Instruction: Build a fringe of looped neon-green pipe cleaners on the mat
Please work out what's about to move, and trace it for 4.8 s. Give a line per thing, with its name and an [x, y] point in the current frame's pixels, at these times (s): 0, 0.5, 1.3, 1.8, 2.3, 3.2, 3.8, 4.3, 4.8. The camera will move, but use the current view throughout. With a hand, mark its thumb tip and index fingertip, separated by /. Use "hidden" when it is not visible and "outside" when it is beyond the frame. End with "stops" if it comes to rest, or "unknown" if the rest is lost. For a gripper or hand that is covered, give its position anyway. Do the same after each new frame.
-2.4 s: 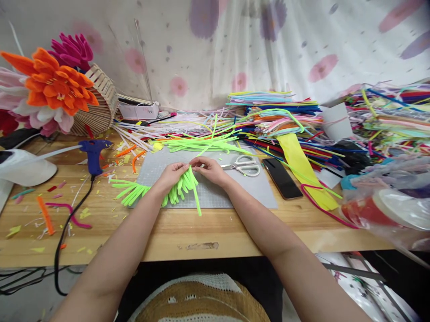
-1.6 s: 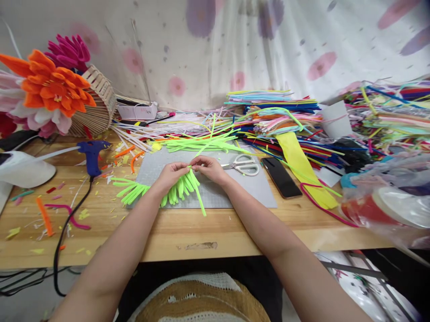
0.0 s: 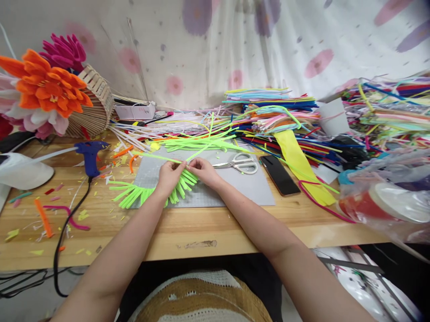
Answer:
left hand: [188, 162]/[185, 163] [188, 161]/[184, 167] [191, 165]/[178, 167] [190, 164]/[181, 158] [191, 167]/[184, 165] [176, 157]/[173, 160] [182, 161]/[180, 162] [180, 158]/[176, 161] [188, 166]/[184, 163]
right hand: [186, 167]/[191, 169] [186, 168]/[190, 168] [189, 163]/[185, 162] [189, 166]/[181, 161] [191, 163]/[180, 151] [193, 164]/[192, 170] [194, 166]/[195, 172] [197, 168]/[192, 161] [193, 172]/[196, 171]

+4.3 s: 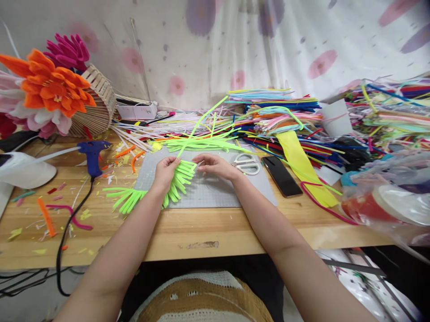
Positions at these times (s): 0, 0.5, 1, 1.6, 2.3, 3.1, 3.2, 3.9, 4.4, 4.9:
left hand: [183, 158]/[178, 160] [190, 166]/[186, 163] [188, 163]/[182, 163] [184, 159]/[181, 160] [188, 161]/[183, 162] [189, 162]/[187, 163] [189, 163]/[187, 165] stops
right hand: [199, 168]/[194, 161] [195, 172]/[198, 171] [193, 169]/[196, 172] [194, 168]/[193, 171] [191, 169]/[192, 172] [189, 166]/[189, 167] [189, 167]/[189, 168] [192, 167]/[189, 168] [189, 167]/[187, 165] [193, 166]/[191, 167]

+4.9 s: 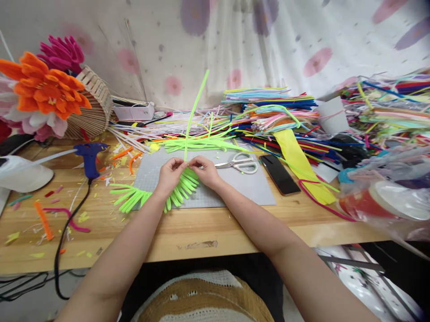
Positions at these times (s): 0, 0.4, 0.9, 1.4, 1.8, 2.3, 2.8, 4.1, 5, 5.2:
right hand: [191, 166]/[189, 168] [188, 166]/[189, 167] [190, 165]/[198, 159] [191, 167]/[189, 164] [191, 168]/[190, 164] [191, 165]/[191, 161] [191, 166]/[189, 163] [189, 169]/[193, 164] [192, 169]/[193, 173] [192, 164]/[192, 170]

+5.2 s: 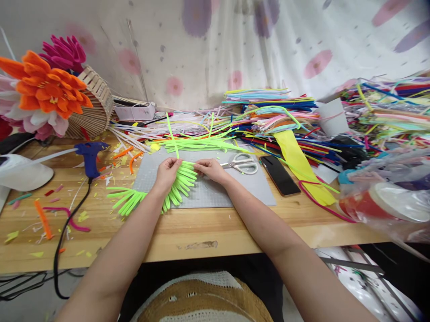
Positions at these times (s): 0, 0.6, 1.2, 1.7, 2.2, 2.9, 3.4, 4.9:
single neon-green pipe cleaner: hidden hidden [215, 145] [220, 140] [221, 154] [233, 163] [230, 168] [230, 168]
left hand: [183, 160]/[181, 163] [180, 158]/[180, 162] [174, 160]/[173, 165] [178, 161]/[178, 163] [174, 161]/[175, 159] [182, 161]/[181, 161] [189, 167]/[187, 158] [191, 168]/[188, 166]
right hand: [193, 164]/[193, 170] [190, 165]/[193, 171] [199, 152]/[198, 150] [208, 141]/[206, 142] [210, 156]/[209, 158] [198, 157]/[194, 154] [198, 168]/[194, 169] [199, 165]/[198, 168]

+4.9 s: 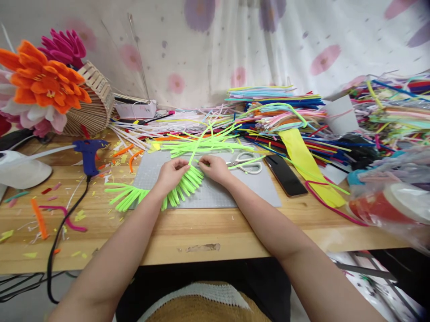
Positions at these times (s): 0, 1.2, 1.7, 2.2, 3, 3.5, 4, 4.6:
right hand: [200, 164]/[200, 167] [193, 165]/[197, 171] [193, 167]/[196, 171] [193, 168]/[193, 172] [191, 168]/[198, 172] stops

